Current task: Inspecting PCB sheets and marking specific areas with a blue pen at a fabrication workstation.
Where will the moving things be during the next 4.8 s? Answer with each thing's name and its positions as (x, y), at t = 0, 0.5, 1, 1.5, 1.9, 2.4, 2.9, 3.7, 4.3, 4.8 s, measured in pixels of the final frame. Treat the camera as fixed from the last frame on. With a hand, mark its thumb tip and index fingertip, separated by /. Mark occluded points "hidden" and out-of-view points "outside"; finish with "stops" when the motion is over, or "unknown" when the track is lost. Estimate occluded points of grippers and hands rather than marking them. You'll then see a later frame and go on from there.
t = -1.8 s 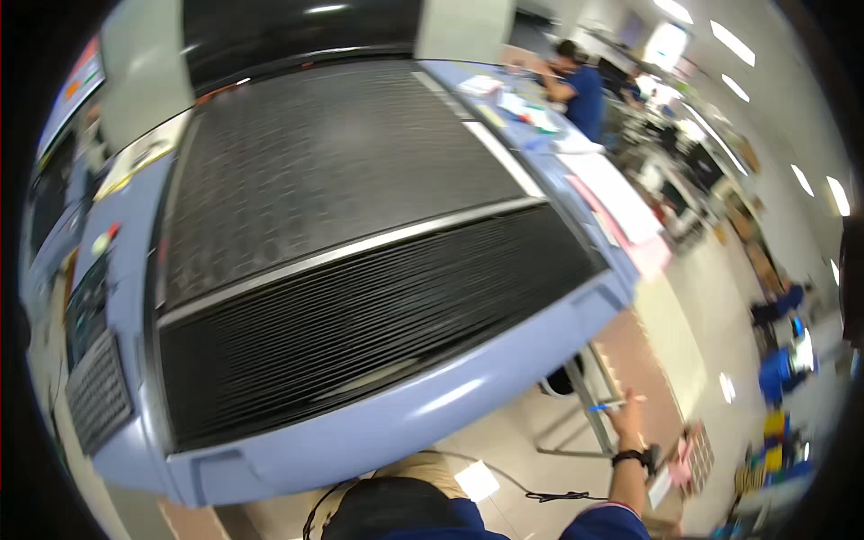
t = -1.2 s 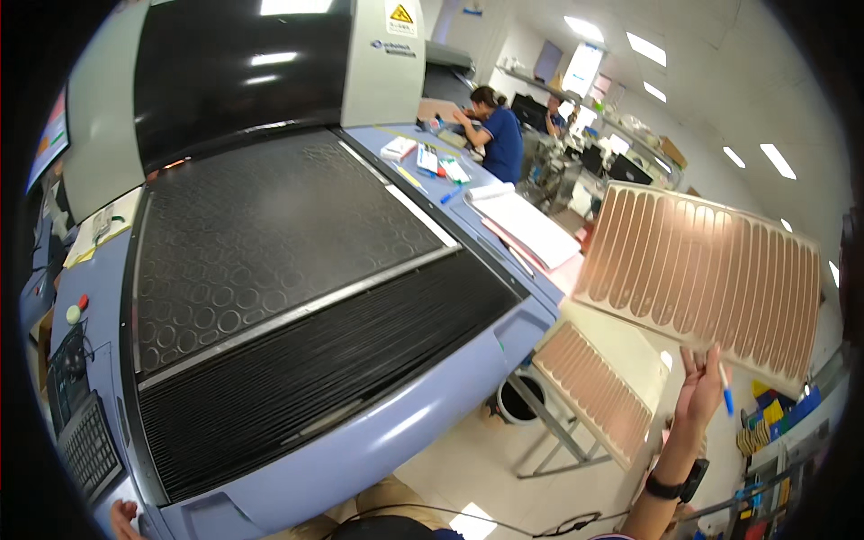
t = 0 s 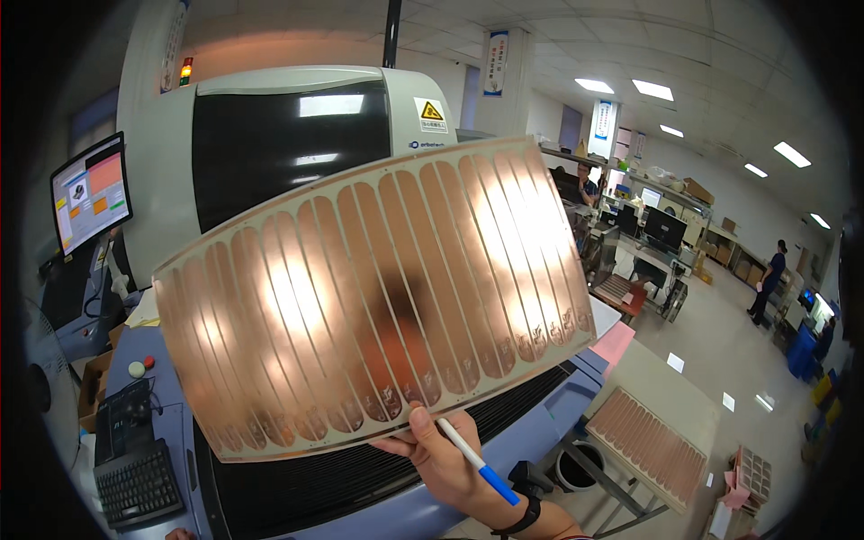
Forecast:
white pen with blue cap: (477, 462) (531, 442) (518, 342) (315, 298) (325, 437) (322, 437) (317, 442) (325, 453) (331, 447) (335, 447)
copper PCB sheet: (378, 304) (378, 374) (414, 195) (310, 319) (301, 369) (311, 367) (308, 366) (308, 366) hidden hidden
left hand: (179, 531)/(180, 530) (191, 539)/outside (192, 534)/(195, 533) (195, 536)/(196, 535) (192, 539)/(194, 537) (146, 524)/(123, 511) (146, 523)/(130, 511) (301, 446)/(294, 433) (302, 445)/(294, 437) (305, 445)/(301, 437)
right hand: (415, 405)/(388, 421) (482, 420)/(464, 414) (465, 296)/(462, 282) (310, 288)/(301, 267) (310, 437)/(309, 408) (309, 443)/(316, 417) (304, 445)/(312, 423) (314, 454)/(300, 438) (314, 446)/(304, 435) (320, 447)/(309, 438)

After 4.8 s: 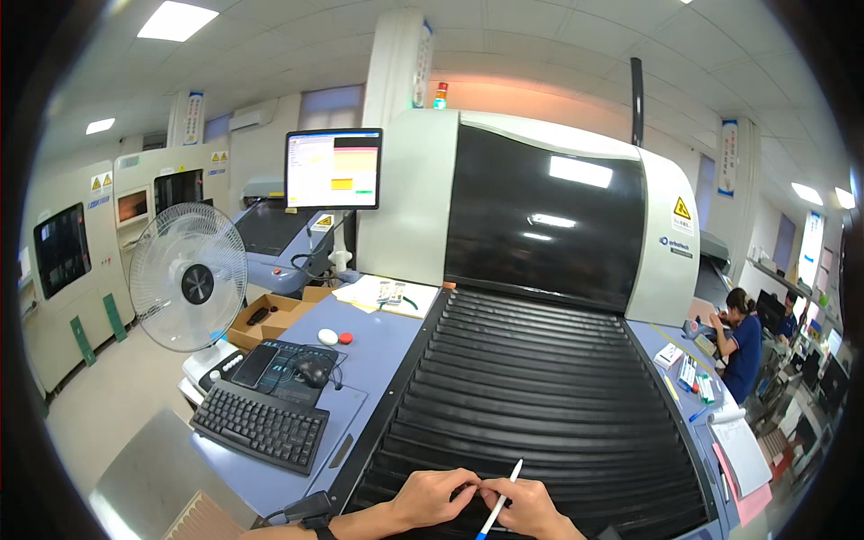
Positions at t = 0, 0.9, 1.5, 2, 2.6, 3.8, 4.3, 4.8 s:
white pen with blue cap: (499, 502) (499, 497) (502, 493) (504, 491) (504, 492) (503, 488) (510, 484) (545, 467)
left hand: (475, 488)/(477, 481) (470, 488)/(473, 478) (472, 487)/(474, 480) (472, 487)/(473, 480) (473, 486)/(473, 480) outside outside outside
right hand: (486, 496)/(482, 485) (484, 493)/(481, 482) (484, 496)/(481, 485) (486, 495)/(482, 485) (485, 494)/(483, 483) (491, 468)/(490, 466) (500, 462)/(497, 462) (530, 445)/(524, 449)

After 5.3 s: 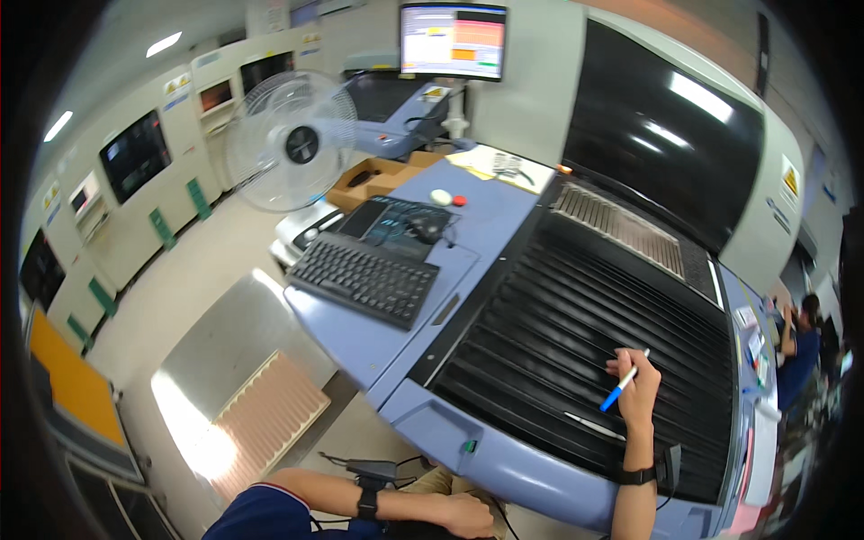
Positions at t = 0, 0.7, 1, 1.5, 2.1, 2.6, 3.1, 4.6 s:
white pen with blue cap: (625, 381) (626, 381) (631, 379) (744, 340) (694, 339) (625, 382) (597, 393) (583, 396)
copper PCB sheet: (620, 229) (597, 314) (602, 311) (701, 252) (605, 302) (596, 310) (609, 319) (628, 294)
left hand: outside/(478, 533) (546, 341)/(534, 316) (545, 285)/(535, 267) (585, 329)/(581, 291) (575, 354)/(562, 308) (546, 348)/(532, 317) (530, 340)/(514, 322) (570, 360)/(577, 348)
right hand: (624, 352)/(617, 353) (619, 374)/(625, 357) (620, 378)/(629, 353) (719, 321)/(718, 323) (662, 337)/(646, 337) (617, 368)/(622, 357) (589, 381)/(607, 363) (575, 380)/(583, 357)

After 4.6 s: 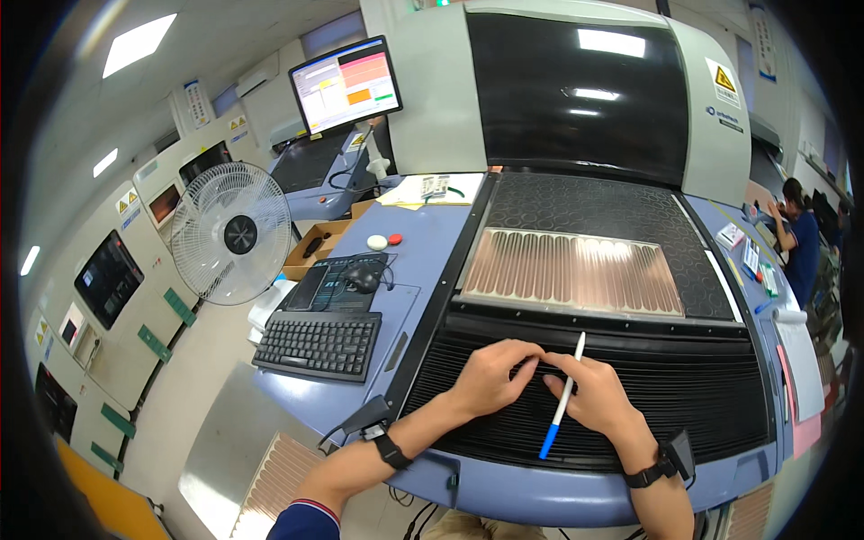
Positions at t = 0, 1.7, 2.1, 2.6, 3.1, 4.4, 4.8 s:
left hand: (535, 364)/(538, 349) (533, 379)/(531, 367) stops
right hand: (548, 382)/(548, 356) (542, 384)/(542, 375) stops

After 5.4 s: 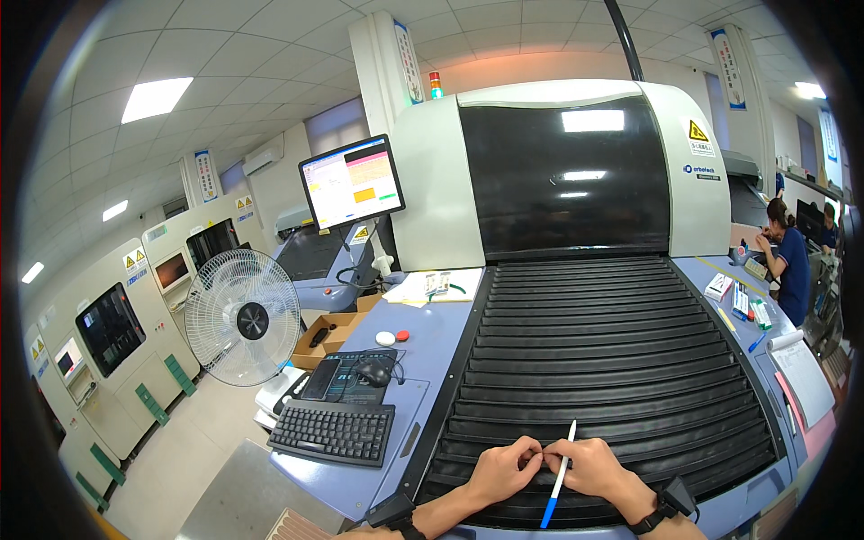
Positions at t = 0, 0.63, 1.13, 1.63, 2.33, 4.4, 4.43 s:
white pen with blue cap: (559, 475) (559, 475) (568, 468) (618, 415) (638, 404) (645, 524) (644, 524)
copper PCB sheet: hidden hidden (563, 278) (545, 372) (541, 345) (444, 495) (443, 495)
left hand: (539, 456)/(535, 449) (540, 457)/(535, 450) (532, 442)/(524, 437) (497, 413)/(472, 393) (524, 396)/(478, 381) (344, 523)/(329, 492) (344, 521)/(326, 489)
right hand: (553, 463)/(549, 454) (551, 462)/(549, 454) (557, 453)/(555, 443) (610, 406)/(613, 383) (619, 382)/(621, 370) (600, 531)/(603, 531) (600, 532)/(603, 532)

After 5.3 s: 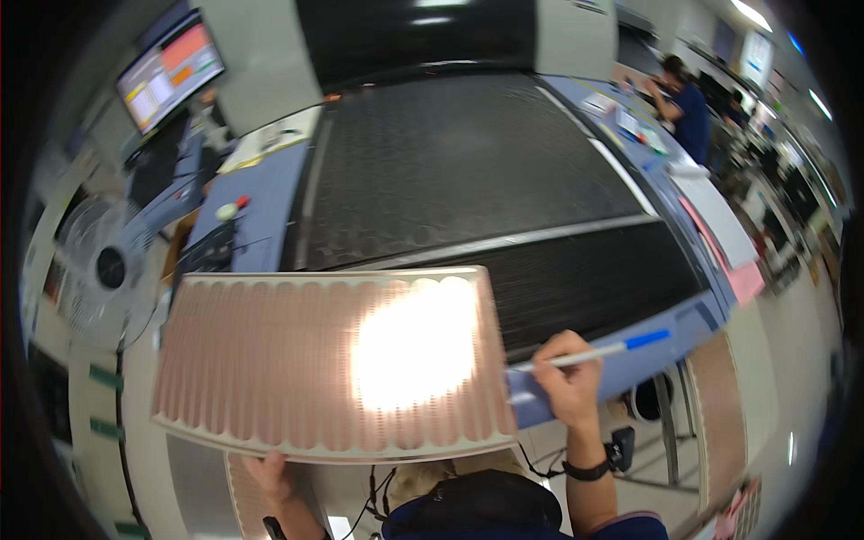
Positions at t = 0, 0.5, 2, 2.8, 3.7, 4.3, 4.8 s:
white pen with blue cap: (594, 354) (617, 347) (652, 352) (692, 464) (783, 437) (570, 418) (631, 385)
copper PCB sheet: (331, 364) (179, 517) (262, 508) (246, 467) stops
copper PCB sheet: (718, 412) (718, 412) (718, 412) (719, 410) (783, 211) (705, 171) (546, 240)
left hand: (272, 454)/(243, 414) outside (296, 461)/(275, 448) (270, 451)/(265, 443) (275, 428)/(278, 406) (290, 411)/(273, 396) (289, 422)/(295, 407)
right hand: (535, 360)/(540, 364) (572, 348)/(576, 349) (625, 342)/(619, 336) (701, 463)/(709, 448) (791, 373)/(799, 353) (551, 330)/(515, 340) (607, 355)/(601, 338)

